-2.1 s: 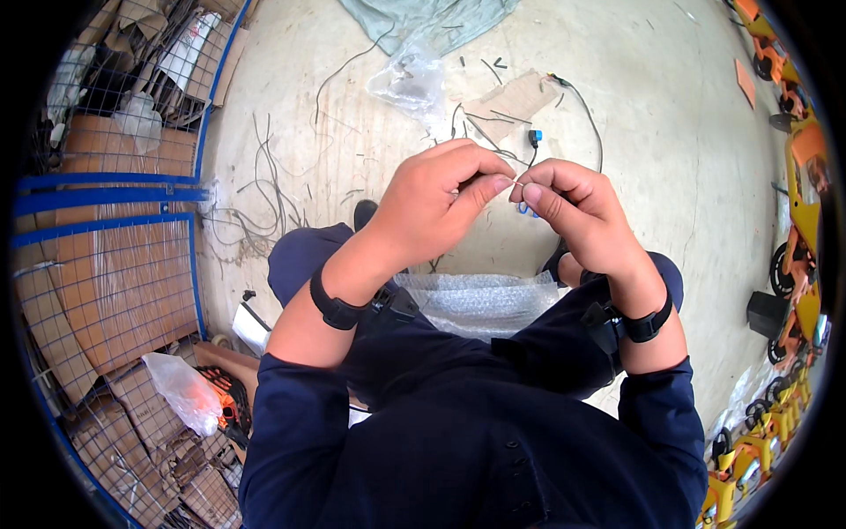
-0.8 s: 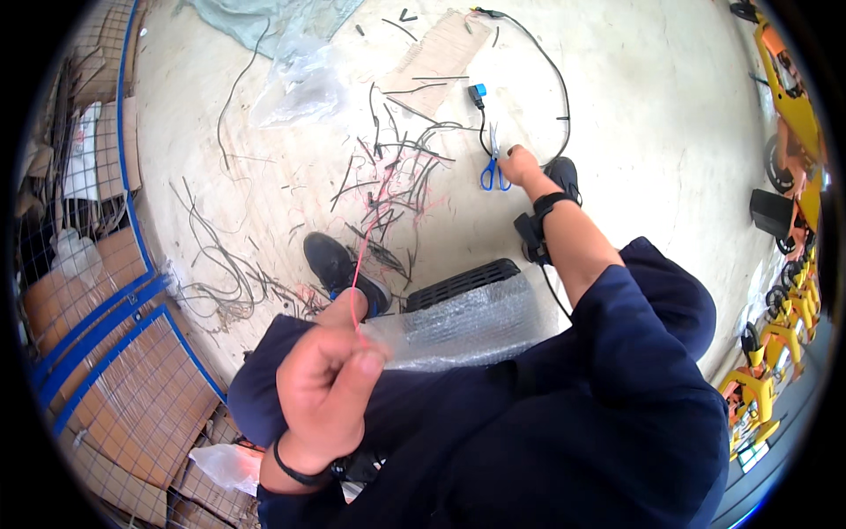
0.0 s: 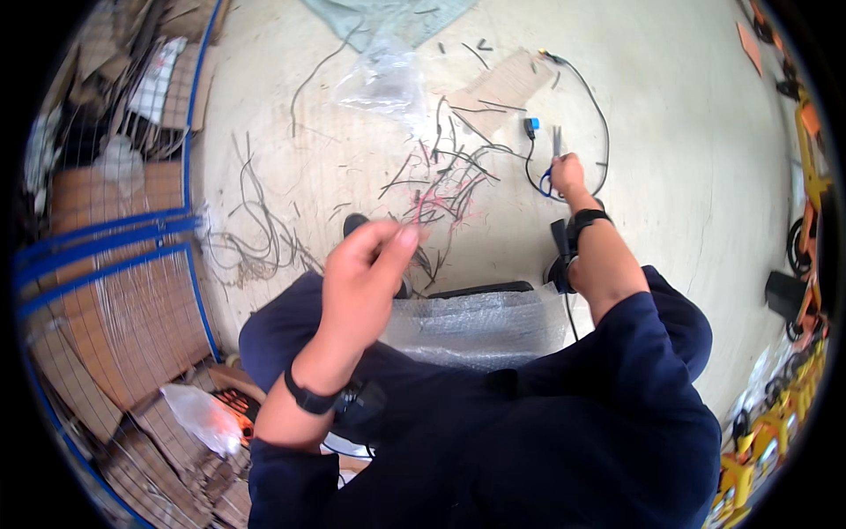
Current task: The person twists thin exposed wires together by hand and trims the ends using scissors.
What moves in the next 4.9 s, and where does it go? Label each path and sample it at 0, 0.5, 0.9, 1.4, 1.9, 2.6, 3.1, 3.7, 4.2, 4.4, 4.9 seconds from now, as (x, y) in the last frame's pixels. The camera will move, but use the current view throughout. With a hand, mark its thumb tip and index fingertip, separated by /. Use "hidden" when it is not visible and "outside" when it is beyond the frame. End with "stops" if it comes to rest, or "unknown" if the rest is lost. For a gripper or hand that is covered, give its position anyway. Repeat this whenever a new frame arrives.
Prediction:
blue-handled scissors: (555, 163) (580, 103) (516, 138) (529, 178) (504, 274) (503, 269) (501, 266) (508, 280) (509, 268) (508, 266) (541, 208)
thin red wire: (419, 216) (461, 237) (424, 217) (382, 226) (450, 277) (450, 291) (445, 288) (442, 311) (447, 303) (451, 296) (425, 277)
left hand: (407, 240)/(417, 240) (438, 238)/(456, 230) (422, 236)/(432, 240) (376, 232)/(426, 238) (417, 291)/(461, 273) (418, 316)/(461, 284) (412, 320)/(459, 288) (398, 351)/(461, 315) (412, 333)/(466, 296) (415, 331)/(466, 294) (383, 317)/(425, 277)
right hand: (550, 157)/(558, 161) (575, 156)/(572, 101) (522, 215)/(544, 131) (520, 245)/(525, 225) (476, 332)/(497, 338) (457, 317)/(507, 324) (452, 321)/(504, 325) (454, 341)/(510, 344) (457, 330)/(490, 328) (457, 328)/(487, 326) (504, 267)/(537, 275)

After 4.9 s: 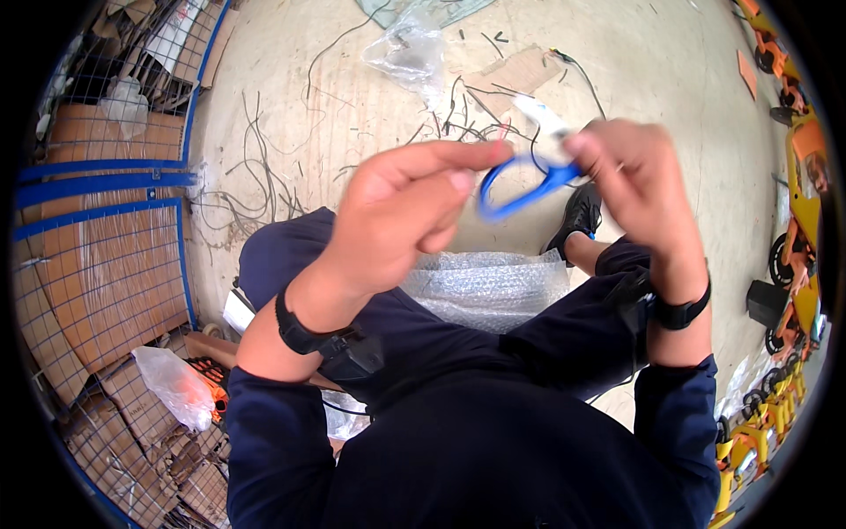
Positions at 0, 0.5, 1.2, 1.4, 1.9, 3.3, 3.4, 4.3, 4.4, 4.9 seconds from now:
blue-handled scissors: (566, 149) (531, 197) (531, 199) (568, 150) (528, 203) (524, 201) (524, 200) (542, 180) (543, 194) (540, 203)
thin red wire: (500, 144) (514, 153) (501, 155) (496, 145) (511, 156) (500, 157) (499, 156) (491, 127) stops
left hand: (457, 176)/(493, 154) (484, 171)/(520, 150) (474, 183)/(508, 163) (457, 177)/(494, 152) (483, 183)/(517, 163) (469, 188)/(504, 170) (470, 187)/(503, 168) (469, 160)/(491, 137) (465, 155)/(484, 134) (460, 152)/(474, 138)
right hand: (568, 141)/(585, 167) (527, 189)/(563, 205) (525, 184)/(553, 201) (564, 142)/(577, 168) (522, 192)/(560, 207) (519, 189)/(554, 204) (519, 187)/(554, 203) (543, 187)/(550, 180) (541, 199)/(546, 192) (529, 158)/(539, 144)

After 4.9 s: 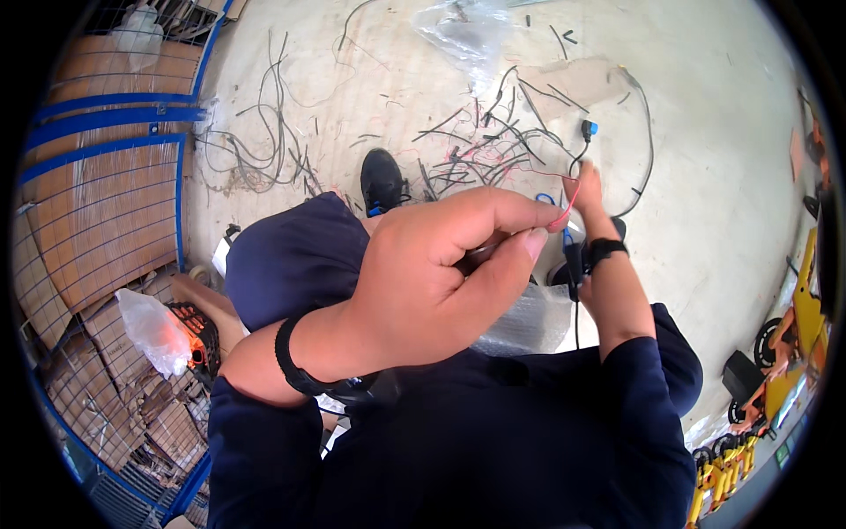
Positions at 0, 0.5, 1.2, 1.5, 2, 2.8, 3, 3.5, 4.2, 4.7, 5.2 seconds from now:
thin red wire: (564, 213) (601, 286) (587, 302) (586, 319) (579, 344) (584, 305) (576, 297) (574, 298) (575, 285) (561, 270) (569, 269)
left hand: (520, 240)/(541, 220) (547, 300)/(571, 291) (535, 298)/(557, 286) (550, 323)/(563, 307) (539, 348)/(553, 336) (550, 318)/(564, 305) (554, 308)/(563, 288) (548, 306)/(560, 292) (553, 302)/(563, 282) (533, 284)/(545, 260) (544, 287)/(558, 261)
right hand: (564, 176)/(578, 163) (608, 299)/(608, 281) (618, 301)/(597, 323) (619, 311)/(601, 333) (611, 325)/(593, 340) (612, 290)/(595, 302) (596, 299)/(597, 293) (590, 300)/(597, 301) (601, 296)/(614, 294) (573, 271)/(586, 272) (579, 267)/(589, 268)

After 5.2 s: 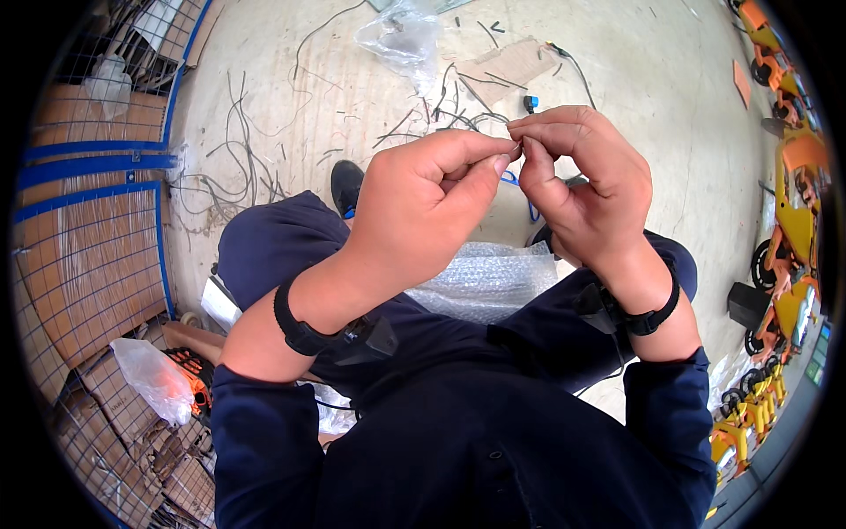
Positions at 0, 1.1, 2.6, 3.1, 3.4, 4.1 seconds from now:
thin red wire: (517, 147) (516, 173) (527, 186) (536, 180) (529, 183) (460, 118)
left hand: (501, 165)/(508, 148) (505, 179)/(506, 175) (508, 200)/(515, 199) (505, 186)/(516, 165) (513, 180)/(519, 167) (445, 129)/(451, 142)
right hand: (526, 145)/(531, 135) (525, 164)/(530, 164) (538, 202)/(516, 164) (555, 180)/(544, 183) (541, 179)/(541, 180) (545, 152)/(551, 153)

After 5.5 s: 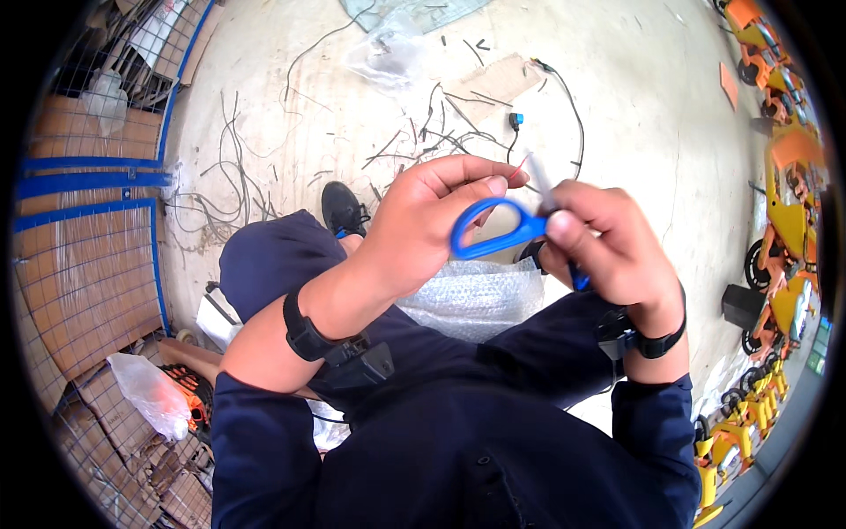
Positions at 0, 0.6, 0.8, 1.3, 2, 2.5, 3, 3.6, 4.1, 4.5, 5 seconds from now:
thin red wire: (520, 168) (528, 189) (530, 178) (522, 172) (532, 185) (525, 178) (523, 177) (523, 177) (521, 174) (510, 169) (516, 183)
left hand: (495, 183)/(517, 177) (505, 206)/(527, 198) (505, 202)/(527, 195) (500, 199)/(522, 191) (505, 208)/(529, 192) (490, 206)/(517, 194) (483, 205)/(519, 187) (477, 211)/(510, 198) (478, 201)/(510, 187) (471, 193)/(507, 174) (479, 207)/(517, 184)
right hand: (556, 210)/(555, 232) (528, 217)/(551, 248) (533, 206)/(550, 242) (540, 190)/(554, 226) (523, 212)/(552, 234) (532, 195)/(558, 222) (525, 220)/(554, 239) (521, 208)/(549, 228) (534, 196)/(556, 215) (547, 195)/(563, 214) (540, 203)/(556, 223)

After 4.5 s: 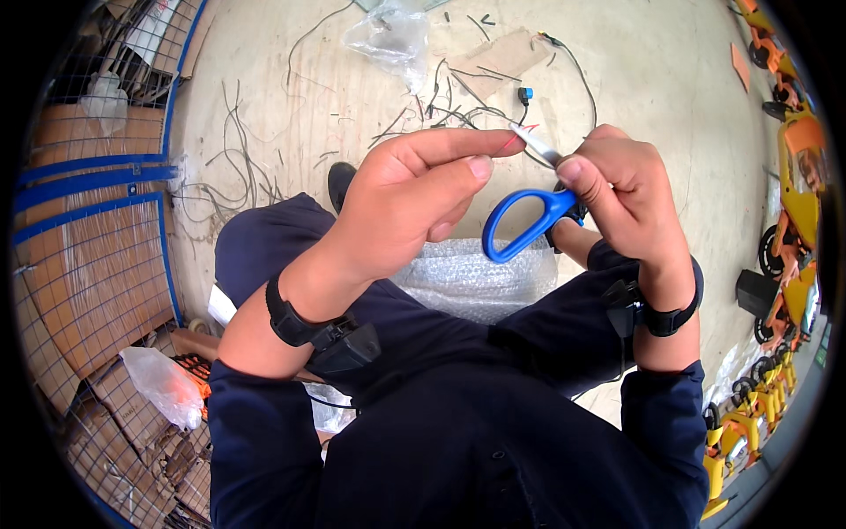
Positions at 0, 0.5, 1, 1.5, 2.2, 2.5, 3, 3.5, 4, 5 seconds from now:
blue-handled scissors: (564, 181) (561, 186) (543, 206) (539, 192) (585, 157) (538, 197) (541, 187) (557, 188) (538, 192) (526, 195)
thin red wire: (516, 138) (522, 152) (536, 155) (523, 145) (517, 140) (529, 147) (526, 143) (533, 145) (536, 154) (497, 145)
left hand: (474, 164)/(514, 143) (482, 178)/(525, 154) (502, 193)/(535, 162) (484, 186)/(518, 172) (470, 172)/(512, 153) (488, 181)/(527, 162) (484, 175)/(521, 164) (484, 175)/(525, 157) (487, 186)/(524, 184) (465, 169)/(493, 149)
right hand: (558, 166)/(575, 187) (550, 173)/(568, 196) (534, 197)/(565, 216) (530, 185)/(562, 204) (574, 144)/(589, 173) (528, 191)/(553, 207) (531, 179)/(558, 197) (550, 174)/(567, 193) (530, 180)/(547, 196) (523, 190)/(528, 186)

